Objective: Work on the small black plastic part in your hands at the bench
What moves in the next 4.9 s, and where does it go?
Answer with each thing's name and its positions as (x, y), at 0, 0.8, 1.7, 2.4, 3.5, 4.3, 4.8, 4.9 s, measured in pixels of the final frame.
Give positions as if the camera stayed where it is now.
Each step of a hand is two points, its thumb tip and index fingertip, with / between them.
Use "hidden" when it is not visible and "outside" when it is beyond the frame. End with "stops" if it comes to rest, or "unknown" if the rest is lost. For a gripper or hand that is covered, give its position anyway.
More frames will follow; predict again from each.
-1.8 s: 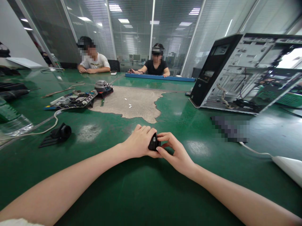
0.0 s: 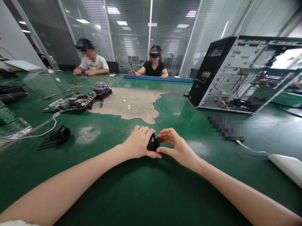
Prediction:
left hand: (161, 159)/(154, 137) (161, 159)/(155, 137) (163, 161)/(154, 137) (161, 161)/(154, 135) (156, 154)/(158, 134) stops
right hand: (159, 149)/(162, 135) (157, 148)/(158, 140) (157, 149)/(158, 143) (156, 152)/(155, 141) stops

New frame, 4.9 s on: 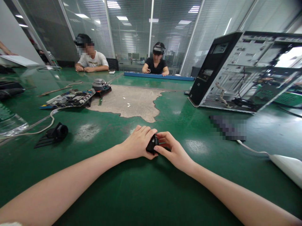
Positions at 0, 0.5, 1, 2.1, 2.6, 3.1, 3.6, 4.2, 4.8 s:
left hand: (155, 154)/(157, 133) (155, 154)/(156, 133) (155, 153)/(156, 133) (155, 153)/(156, 134) (155, 153)/(156, 134) (155, 153)/(156, 134) (155, 153)/(156, 134) (155, 153)/(156, 134) (159, 159)/(156, 133)

